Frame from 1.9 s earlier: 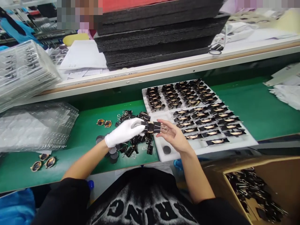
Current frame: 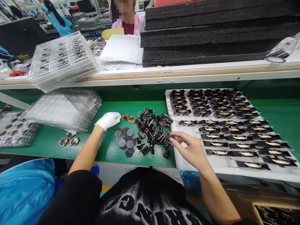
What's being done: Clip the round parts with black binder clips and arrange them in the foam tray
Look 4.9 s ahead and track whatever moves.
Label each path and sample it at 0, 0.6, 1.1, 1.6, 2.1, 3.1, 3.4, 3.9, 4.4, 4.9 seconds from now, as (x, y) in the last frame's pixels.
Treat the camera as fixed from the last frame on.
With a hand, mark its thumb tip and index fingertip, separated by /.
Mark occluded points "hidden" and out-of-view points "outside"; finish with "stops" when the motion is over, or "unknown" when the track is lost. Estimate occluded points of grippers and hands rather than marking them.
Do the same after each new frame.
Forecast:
dark round disc: (169, 139) (164, 139) (159, 128) (147, 123) (151, 124) (158, 126) (161, 123) stops
gold watch case: (126, 117) (126, 117) (127, 116) (130, 113) (155, 117) (162, 122) (164, 120) stops
black binder clip: hidden hidden hidden hidden hidden hidden (156, 115) (155, 118) (155, 121) (156, 123)
left hand: (120, 120)/(120, 120) (126, 114)/(123, 118) (126, 115)/(124, 114) (127, 111)/(126, 115) (152, 118)/(150, 122) (144, 110)/(142, 114) (153, 115)/(152, 116) (154, 129)/(142, 129) (146, 122)/(140, 128) (150, 124)/(141, 130)
right hand: (171, 139)/(169, 135) (166, 139)/(164, 135) (160, 129)/(164, 128) (148, 123)/(148, 122) (152, 122)/(153, 117) (160, 126)/(158, 123) (163, 123)/(162, 121) (155, 136)/(154, 134) (164, 119)/(163, 118) (160, 122)/(160, 121)

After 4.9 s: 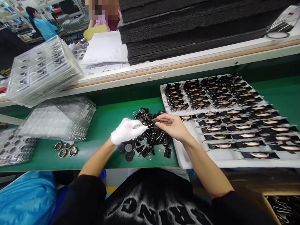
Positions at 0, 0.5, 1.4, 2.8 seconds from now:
dark round disc: (157, 122) (172, 111) (173, 118) (170, 124)
gold watch case: (157, 121) (172, 110) (173, 120) (170, 125)
black binder clip: (152, 124) (169, 118) hidden hidden
left hand: (145, 126)/(137, 133) (136, 109)/(132, 112) (167, 134)/(161, 121) (158, 135)/(153, 128)
right hand: (155, 123)/(155, 122) (170, 109)/(171, 111) (173, 122)/(170, 119) (167, 128)/(168, 125)

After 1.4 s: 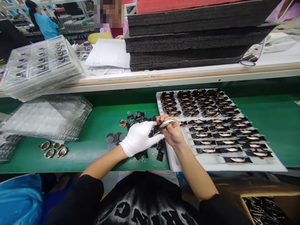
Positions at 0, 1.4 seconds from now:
left hand: (161, 137)/(156, 125) (153, 137)/(148, 131)
right hand: (167, 126)/(164, 123) (162, 130)/(162, 128)

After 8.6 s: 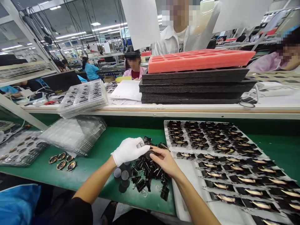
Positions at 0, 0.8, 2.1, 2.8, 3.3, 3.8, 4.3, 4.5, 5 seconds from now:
dark round disc: (150, 154) (154, 150) (172, 171) (192, 161) hidden hidden hidden hidden hidden
gold watch case: (151, 152) (154, 151) (170, 170) (190, 160) (190, 164) stops
black binder clip: hidden hidden (178, 172) (196, 162) hidden hidden hidden hidden hidden
black binder clip: hidden (148, 148) (166, 169) (187, 161) hidden hidden hidden hidden hidden
bunch of gold watch cases: (63, 161) (63, 161) (63, 161) (63, 161) (63, 161) (66, 162) (66, 165) (74, 169) (106, 151)
left hand: (148, 147)/(143, 148) (145, 149)/(142, 147) (163, 164)/(167, 158) (188, 165)/(180, 160) (189, 173)/(184, 160) (69, 159)/(66, 156) (74, 164)/(71, 160) (81, 169)/(78, 166) (111, 153)/(110, 147)
right hand: (149, 154)/(145, 151) (152, 153)/(149, 152) (178, 173)/(176, 167) (197, 193)/(195, 182) (191, 194)/(188, 188) (182, 190)/(183, 186) (183, 191)/(183, 190) (183, 189)/(184, 187) (185, 190)/(184, 186)

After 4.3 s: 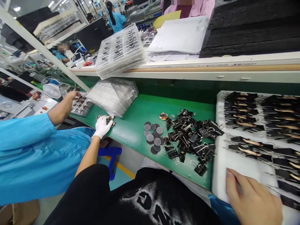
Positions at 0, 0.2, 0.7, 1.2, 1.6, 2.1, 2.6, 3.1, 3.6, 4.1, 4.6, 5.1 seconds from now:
gold watch case: (163, 116) (163, 116) (163, 116) (163, 116) (163, 116) (161, 109) (185, 108) (201, 112) (194, 117) (192, 122) (210, 113) (211, 115)
bunch of gold watch cases: (106, 121) (113, 124) (137, 115) (147, 108) (147, 106) stops
dark round disc: hidden hidden hidden hidden (156, 127) (156, 122) (185, 106) (201, 111) (193, 117) (192, 123) (209, 114) (210, 115)
black binder clip: hidden hidden hidden hidden hidden hidden hidden hidden hidden (191, 110) (198, 111) (200, 114)
left hand: (112, 121)/(109, 118) (117, 126)/(115, 123) (142, 118)/(141, 112) (154, 110)/(154, 108) (156, 131)/(155, 125) (156, 119)/(152, 118) (185, 108)/(174, 108) (175, 114)/(170, 114) (194, 108)/(183, 111) (193, 114)/(179, 118) (195, 111)/(185, 114) (195, 113)/(186, 117)
right hand: (231, 175)/(229, 173) (233, 174)/(232, 170) (234, 175)/(233, 170) (242, 178)/(241, 169) (177, 127)/(175, 126) (163, 111)/(162, 108) (182, 113)/(183, 106) (202, 110)/(203, 110) (194, 117)/(194, 115) (191, 123)/(191, 120) (209, 111)/(208, 111) (208, 113)/(209, 112)

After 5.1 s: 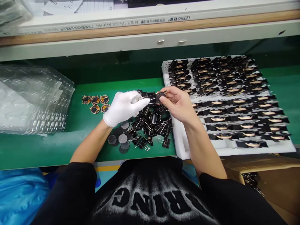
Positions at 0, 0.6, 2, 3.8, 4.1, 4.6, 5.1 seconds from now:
gold watch case: (161, 97) (172, 92) (150, 114) (144, 113) (142, 114) (147, 114) (173, 130)
dark round disc: (161, 98) (172, 92) (150, 114) (144, 114) (142, 115) (147, 115) (173, 129)
black binder clip: (151, 99) (164, 94) hidden hidden hidden hidden (179, 132)
black binder clip: hidden hidden hidden (133, 105) (137, 112) (141, 113) (168, 129)
left hand: (147, 100)/(140, 106) (139, 97)/(134, 105) (144, 94)/(142, 102) (131, 84)/(124, 104) (138, 90)/(125, 108) (138, 89)/(131, 107) (158, 122)/(154, 118)
right hand: (158, 98)/(158, 94) (170, 87)/(166, 89) (146, 118)/(141, 117) (141, 115)/(138, 115) (140, 117)/(145, 123) (142, 120)/(151, 120) (164, 139)/(164, 120)

